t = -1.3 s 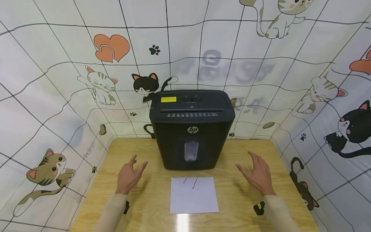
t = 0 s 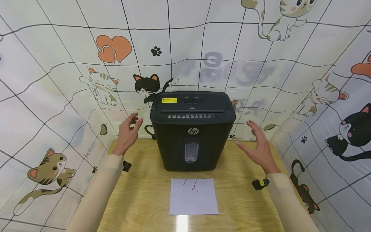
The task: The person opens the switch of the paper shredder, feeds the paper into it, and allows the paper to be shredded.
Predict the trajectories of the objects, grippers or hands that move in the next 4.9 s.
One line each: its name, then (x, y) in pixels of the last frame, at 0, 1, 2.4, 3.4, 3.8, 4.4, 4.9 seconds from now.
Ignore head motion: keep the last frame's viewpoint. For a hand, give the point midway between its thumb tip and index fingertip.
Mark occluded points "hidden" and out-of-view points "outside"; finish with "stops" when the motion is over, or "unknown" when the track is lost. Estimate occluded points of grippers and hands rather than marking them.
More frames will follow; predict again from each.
left hand: (142, 116) (157, 85) (191, 88) (192, 95) (192, 96) (192, 96) (192, 90)
right hand: (244, 133) (230, 124) stops

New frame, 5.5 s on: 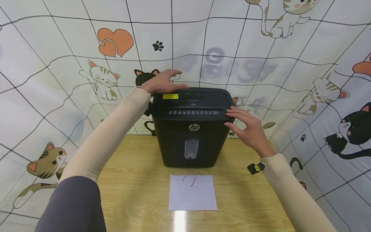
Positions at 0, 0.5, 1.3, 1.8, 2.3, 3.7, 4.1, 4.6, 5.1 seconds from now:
left hand: (187, 79) (176, 77) (163, 101) (155, 114) (153, 133) (171, 171) (178, 178) stops
right hand: (229, 120) (229, 120) (230, 121) (239, 125) (239, 139) (219, 167) (212, 176) (209, 180) (209, 181)

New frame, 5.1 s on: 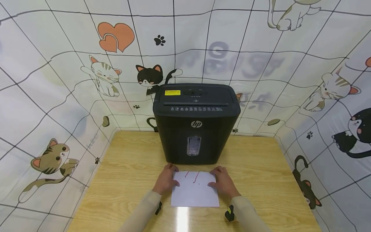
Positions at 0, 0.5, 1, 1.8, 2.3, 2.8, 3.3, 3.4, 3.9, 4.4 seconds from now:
white paper sheet with red marks: (195, 189) (194, 189) (194, 189) (196, 187) (197, 181) (198, 171) (197, 164) (196, 161) (195, 151) (197, 138)
left hand: (181, 178) (181, 178) (180, 179) (179, 174) (178, 169) (178, 160) (175, 150) (175, 149) (172, 140) (172, 124)
right hand: (211, 179) (212, 180) (212, 176) (217, 178) (218, 170) (220, 162) (220, 152) (220, 150) (224, 141) (230, 128)

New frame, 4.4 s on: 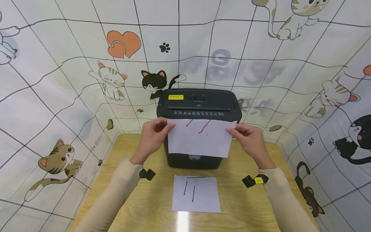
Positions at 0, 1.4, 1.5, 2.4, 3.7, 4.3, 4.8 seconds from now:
white paper sheet with red marks: (200, 138) (201, 91) (201, 90) (201, 93) (200, 97) stops
left hand: (175, 126) (176, 76) (176, 75) (177, 82) (176, 87) stops
right hand: (231, 131) (235, 83) (235, 82) (231, 85) (229, 91) stops

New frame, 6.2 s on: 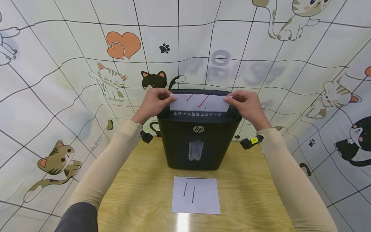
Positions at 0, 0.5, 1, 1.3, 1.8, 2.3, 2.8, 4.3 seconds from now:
left hand: (177, 99) (176, 103) (176, 102) (175, 101) (169, 100) (164, 116) (161, 132) (180, 180)
right hand: (228, 99) (226, 103) (227, 102) (228, 103) (232, 105) (238, 119) (239, 132) (217, 179)

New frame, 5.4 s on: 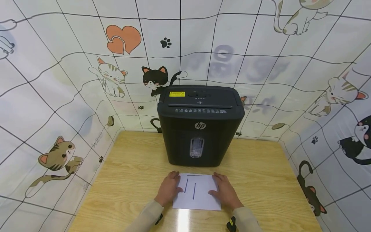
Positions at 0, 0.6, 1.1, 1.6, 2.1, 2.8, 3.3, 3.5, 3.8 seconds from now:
white paper sheet with two vertical blue lines: (197, 191) (197, 191) (197, 191) (197, 190) (197, 187) (199, 179) (201, 171) (202, 167) (202, 161)
left hand: (184, 183) (184, 185) (185, 185) (183, 178) (182, 179) (183, 170) (183, 163) (183, 159) (183, 154)
right hand: (213, 184) (212, 186) (212, 186) (215, 179) (217, 181) (220, 173) (223, 165) (224, 160) (225, 155)

